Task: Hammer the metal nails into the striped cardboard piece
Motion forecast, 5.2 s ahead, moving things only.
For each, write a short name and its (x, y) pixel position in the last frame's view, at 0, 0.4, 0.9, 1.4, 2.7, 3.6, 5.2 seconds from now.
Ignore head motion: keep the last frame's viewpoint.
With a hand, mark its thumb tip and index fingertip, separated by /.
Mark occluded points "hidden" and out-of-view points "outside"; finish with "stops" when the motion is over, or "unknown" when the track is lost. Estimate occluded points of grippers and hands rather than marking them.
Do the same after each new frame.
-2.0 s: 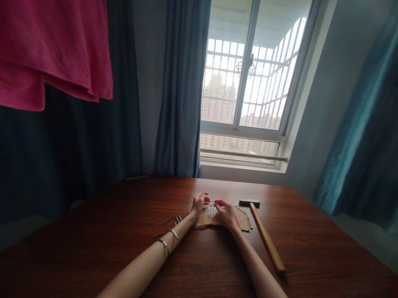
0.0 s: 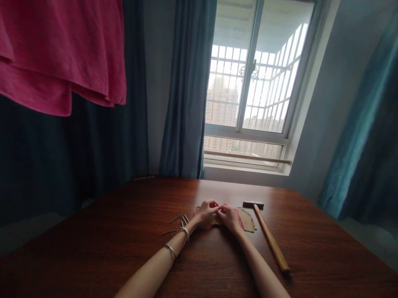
wooden-handled hammer: (267, 233) (267, 233) (268, 233) (267, 228) (241, 221) (241, 220) hidden
right hand: (219, 210)/(216, 211) (241, 206)/(239, 202) (259, 218)/(260, 216) (259, 214)/(261, 215) (233, 209)/(233, 213) (233, 210)/(233, 215) unknown

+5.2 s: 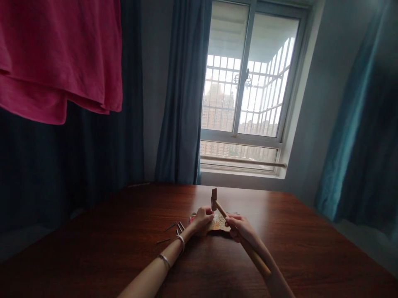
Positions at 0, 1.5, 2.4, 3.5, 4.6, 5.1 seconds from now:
wooden-handled hammer: hidden (235, 229) (244, 224) (260, 236) stops
left hand: (213, 215)/(214, 215) (213, 216)/(214, 215) (214, 216)/(214, 216) (214, 216)/(215, 215) (205, 196)/(205, 199) (182, 219)/(177, 215)

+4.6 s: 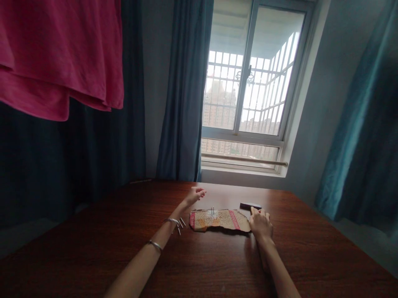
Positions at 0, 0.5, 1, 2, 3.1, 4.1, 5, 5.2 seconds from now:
metal nail: hidden hidden (173, 218) (223, 211) (217, 209) stops
left hand: (205, 193)/(205, 196) (182, 215)/(178, 211) (180, 218)/(177, 213) (223, 214)/(223, 215) (209, 206)/(214, 196) (214, 210)/(217, 201) (216, 209)/(216, 209) (216, 208)/(215, 209)
right hand: (254, 216)/(253, 210) (249, 217)/(247, 215) (248, 217)/(245, 217) (225, 215)/(222, 211) (217, 208)/(217, 209) (216, 210)/(215, 211) (225, 210)/(223, 207) unknown

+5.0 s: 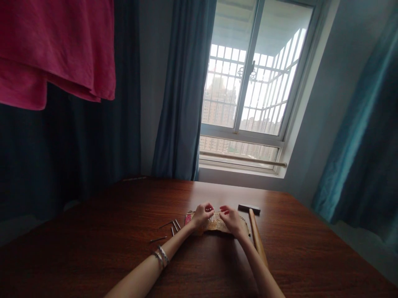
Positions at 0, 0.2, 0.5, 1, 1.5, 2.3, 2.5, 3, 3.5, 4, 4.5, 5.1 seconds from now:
wooden-handled hammer: (257, 236) (257, 236) (257, 237) (259, 226) (241, 232) (239, 234) stops

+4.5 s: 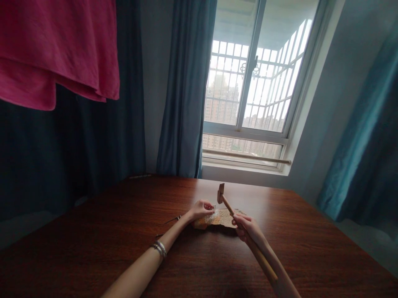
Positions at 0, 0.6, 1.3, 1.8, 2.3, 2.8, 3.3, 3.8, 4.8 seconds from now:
wooden-handled hammer: (241, 228) (240, 229) (241, 229) (241, 229) (239, 228) (240, 228) (259, 227) (263, 231) (265, 234)
left hand: (215, 212)/(214, 211) (217, 210)/(215, 214) (217, 210)/(214, 215) (218, 211)/(215, 216) (217, 211)/(214, 216) (216, 211)/(214, 215) (216, 216)/(216, 210) (209, 224)/(212, 208) (209, 230)/(213, 207)
right hand: (234, 215)/(233, 220) (233, 215)/(233, 223) (233, 215)/(232, 223) (233, 215)/(232, 223) (232, 216)/(231, 225) (232, 216)/(229, 221) (251, 215)/(250, 215) (259, 221)/(256, 222) (260, 224)/(257, 224)

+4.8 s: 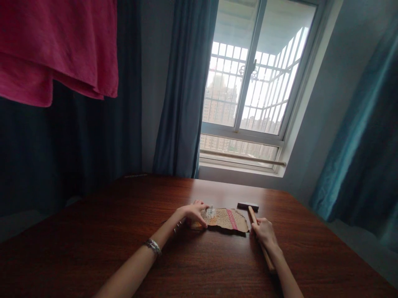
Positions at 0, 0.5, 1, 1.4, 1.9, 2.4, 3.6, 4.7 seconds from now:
metal nail: (166, 220) (166, 220) (166, 220) (166, 220) (167, 219) (176, 213) (222, 214) (213, 211)
left hand: (205, 229)/(210, 207) (205, 231)/(211, 208) (193, 207)/(194, 199) (169, 216)/(170, 214) (163, 221)/(166, 221) (177, 214)/(176, 216) (208, 204)/(210, 201) (211, 209)/(213, 202)
right hand: (255, 224)/(252, 224) (255, 225)/(254, 225) (257, 227)/(255, 227) (258, 227)/(256, 226) (256, 226)/(257, 226) (258, 213)/(259, 211) (226, 214)/(222, 215) (216, 207)/(213, 207)

